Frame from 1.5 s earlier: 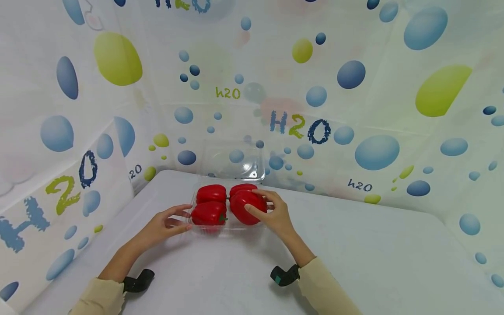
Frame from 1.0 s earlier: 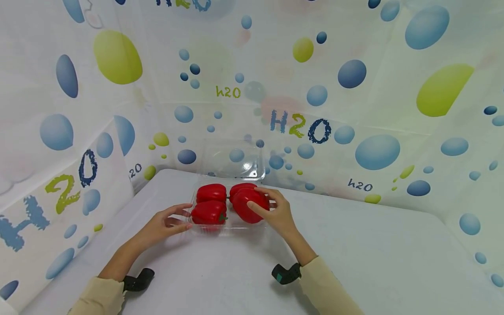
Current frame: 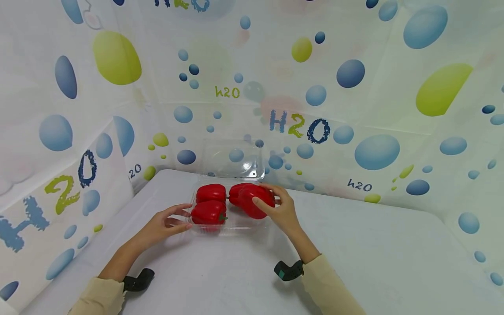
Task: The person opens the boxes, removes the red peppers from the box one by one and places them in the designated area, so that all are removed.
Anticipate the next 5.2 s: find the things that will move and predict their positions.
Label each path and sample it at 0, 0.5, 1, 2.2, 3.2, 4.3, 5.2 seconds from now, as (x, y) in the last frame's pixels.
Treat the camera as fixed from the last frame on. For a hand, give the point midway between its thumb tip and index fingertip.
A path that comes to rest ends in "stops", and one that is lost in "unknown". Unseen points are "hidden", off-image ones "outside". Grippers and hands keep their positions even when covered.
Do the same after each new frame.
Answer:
red bell pepper: (256, 202) (260, 200) (265, 198) (273, 195) (277, 195) (280, 197) (282, 198)
right hand: (253, 192) (255, 191) (261, 189) (268, 187) (272, 187) (275, 189) (278, 190)

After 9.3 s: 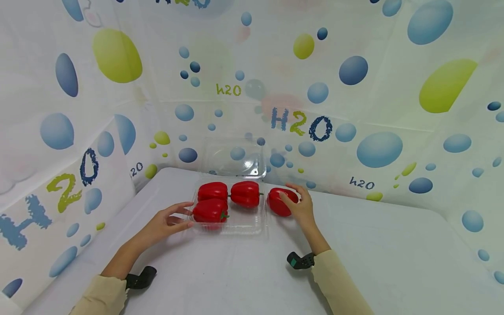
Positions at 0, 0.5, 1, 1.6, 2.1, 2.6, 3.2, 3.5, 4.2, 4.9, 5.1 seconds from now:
right hand: (277, 189) (277, 188) (276, 187) (274, 186) (269, 188) (267, 189) (262, 192) (257, 195) (251, 198) (246, 197) (245, 195)

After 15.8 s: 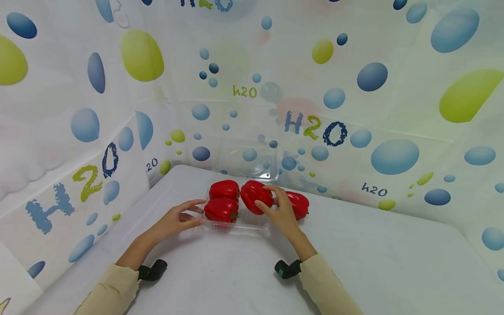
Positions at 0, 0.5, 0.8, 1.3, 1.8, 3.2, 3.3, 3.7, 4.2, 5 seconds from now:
red bell pepper: (257, 197) (259, 197) (260, 197) (263, 198) (266, 198) (276, 199) (277, 199) (282, 200) (288, 201) (294, 201)
right hand: (253, 195) (256, 196) (257, 196) (261, 197) (265, 198) (276, 198) (277, 198) (281, 198) (286, 199) (293, 200)

